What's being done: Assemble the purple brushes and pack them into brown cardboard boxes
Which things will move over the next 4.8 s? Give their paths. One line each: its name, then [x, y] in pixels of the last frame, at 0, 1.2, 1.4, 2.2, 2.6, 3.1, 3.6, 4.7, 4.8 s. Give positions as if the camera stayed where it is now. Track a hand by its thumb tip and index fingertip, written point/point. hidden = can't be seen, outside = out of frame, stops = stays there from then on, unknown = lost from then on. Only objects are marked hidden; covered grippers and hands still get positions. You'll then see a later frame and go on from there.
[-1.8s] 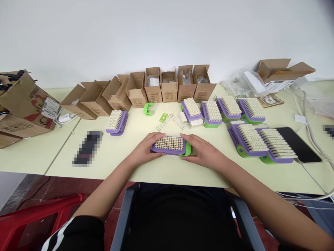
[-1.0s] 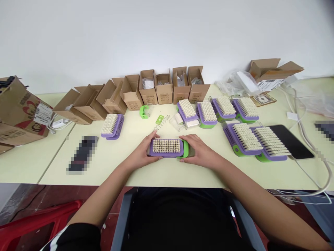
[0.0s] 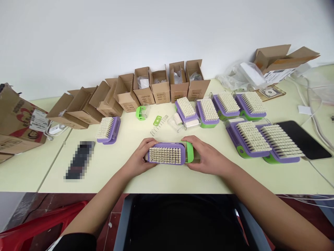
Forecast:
purple brush with green end: [169, 154] [169, 151] [169, 154] [169, 151] [185, 134] [194, 125] [200, 123] [202, 119] [203, 118]
clear plastic cap: [174, 124] [174, 124] [174, 124] [174, 124] hidden hidden hidden [168, 122] [163, 123]
left hand: [158, 161]/[160, 144] [162, 163]/[162, 143] [162, 165]/[162, 145] [164, 166]/[163, 144] [170, 136]/[167, 121] [170, 141]/[166, 122] [183, 155]/[174, 125] [173, 130]/[165, 112] [167, 131]/[158, 111]
right hand: [189, 164]/[180, 142] [186, 165]/[178, 144] [184, 168]/[177, 146] [180, 168]/[177, 142] [196, 142]/[191, 131] [206, 133]/[202, 131] [212, 130]/[206, 127] [223, 122]/[208, 123] [224, 122]/[209, 122]

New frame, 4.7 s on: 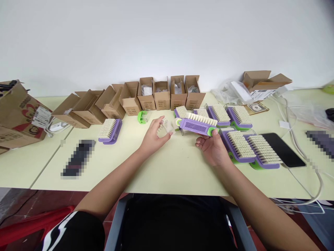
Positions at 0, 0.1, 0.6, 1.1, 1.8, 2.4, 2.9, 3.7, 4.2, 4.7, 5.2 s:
purple brush with green end: [198, 125] [198, 124] [193, 130] [191, 131] [190, 132] [191, 132] [190, 133] [176, 140] [182, 137] [213, 118] [190, 120]
clear plastic cap: [168, 126] [163, 127] [166, 130] [167, 131] [167, 133] [167, 133] [167, 133] [159, 134] [161, 133] [223, 91] [180, 102]
left hand: [171, 134]/[165, 117] [167, 134]/[159, 116] [162, 134]/[161, 119] [165, 137]/[163, 120] [165, 137]/[164, 121] [167, 140]/[165, 122] [168, 138]/[165, 124] [161, 131]/[162, 126] [146, 125]/[160, 121] [176, 135]/[178, 128] [173, 127]/[174, 123]
right hand: [215, 128]/[203, 129] [215, 128]/[204, 128] [206, 134]/[200, 133] [204, 135]/[199, 133] [202, 137]/[198, 134] [203, 136]/[198, 133] [201, 137]/[196, 136] [184, 154]/[186, 137] [190, 150]/[193, 134] [218, 132]/[199, 130] [188, 142]/[198, 127]

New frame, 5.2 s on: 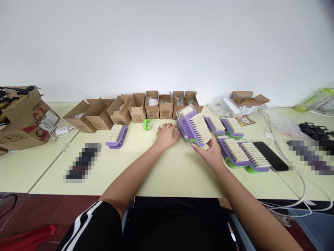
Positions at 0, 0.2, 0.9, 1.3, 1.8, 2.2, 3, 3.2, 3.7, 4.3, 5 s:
purple brush with green end: [194, 127] [185, 121] [177, 130] [174, 131] [174, 129] [177, 123] stops
purple brush body: [116, 135] [116, 135] [116, 135] [116, 135] [116, 135] [116, 135] [116, 135] [116, 135] [116, 135] [118, 135] [164, 128]
clear plastic cap: [185, 112] [174, 107] hidden hidden hidden hidden hidden hidden hidden hidden hidden
white roller with green ends: hidden hidden hidden hidden hidden hidden [162, 133] [162, 133] [162, 133] [174, 128] [190, 122]
small flat green plate: [163, 129] [163, 129] [163, 129] [163, 129] [163, 129] [163, 129] [163, 129] [163, 129] [153, 134] stops
left hand: [177, 134]/[178, 130] [175, 135]/[175, 132] [166, 137]/[164, 134] [167, 139]/[168, 133] [165, 138]/[167, 130] [161, 128]/[161, 123] [148, 128]/[149, 124] [151, 130]/[152, 127] [156, 135]/[157, 127] [125, 134]/[112, 127] [164, 137]/[162, 120]
right hand: [192, 145]/[200, 133] [183, 139]/[192, 127] [172, 141]/[181, 133] [169, 143]/[180, 135] [174, 141]/[179, 129] [179, 138]/[181, 127] [175, 145]/[171, 144] [174, 145]/[170, 143] [173, 146]/[169, 144] [164, 136]/[162, 131] [189, 127]/[189, 118]

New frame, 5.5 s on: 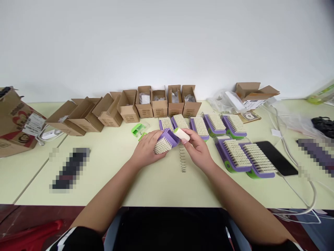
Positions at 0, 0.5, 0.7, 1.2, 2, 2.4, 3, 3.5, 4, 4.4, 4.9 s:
purple brush body: [166, 142] [167, 144] [167, 144] [166, 144] [167, 144] [168, 144] [170, 143] [167, 147] [164, 153] stops
white roller with green ends: [182, 135] [179, 137] [179, 136] [178, 138] [181, 137] [180, 137] [180, 136] [177, 140] [177, 145] stops
left hand: [164, 151]/[163, 132] [166, 152]/[166, 133] [166, 152]/[166, 133] [162, 151]/[167, 133] [165, 152]/[167, 133] [166, 152]/[168, 134] [169, 151]/[169, 133] [166, 158]/[169, 136] [165, 165]/[172, 144] [166, 164]/[170, 143] [166, 163]/[171, 146]
right hand: [183, 139]/[180, 130] [181, 141]/[177, 132] [181, 140]/[177, 132] [178, 142]/[175, 136] [182, 141]/[178, 133] [181, 141]/[177, 134] [180, 138]/[175, 133] [178, 143]/[181, 148] [175, 147]/[182, 153] [176, 145]/[185, 152] [174, 145]/[185, 152]

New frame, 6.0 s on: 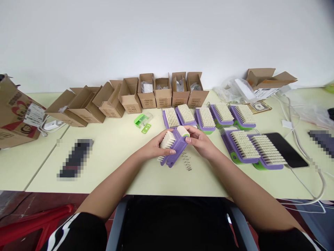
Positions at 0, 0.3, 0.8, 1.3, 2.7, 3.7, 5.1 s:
purple brush body: [172, 147] [161, 144] [157, 159] [173, 157] stops
white roller with green ends: [183, 132] [168, 123] hidden hidden hidden hidden hidden
metal coil spring: [186, 161] [186, 161] [188, 162] [200, 141] [196, 143] [191, 138] [190, 141]
small flat green plate: [146, 128] [146, 128] [146, 128] [146, 128] [153, 122] [177, 139] [174, 136]
left hand: [175, 154]/[177, 133] [166, 141]/[160, 118] [166, 155]/[157, 136] [178, 144]/[169, 135] [156, 123]/[155, 123] [184, 142]/[184, 142] [181, 139]/[179, 141]
right hand: [183, 139]/[178, 132] [183, 137]/[180, 130] [178, 148]/[178, 145] [204, 122]/[204, 119] [193, 131]/[190, 127] [186, 137]/[181, 139] [182, 141]/[179, 134]

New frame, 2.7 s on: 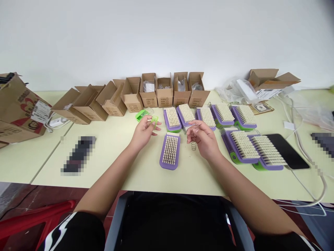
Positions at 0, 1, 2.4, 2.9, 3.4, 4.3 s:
small flat green plate: [154, 121] [177, 136] [174, 134] [176, 134] [177, 134] [181, 140]
left hand: [157, 122]/[156, 122] [184, 140]/[184, 140] [181, 137]/[179, 139] [179, 139]/[179, 139] [183, 136]/[181, 137] [176, 132]/[176, 137]
right hand: [193, 129]/[190, 125] [186, 135]/[181, 138] [182, 139]/[179, 132] [182, 137]/[182, 134] [183, 140]/[181, 138] [184, 144]/[182, 140]

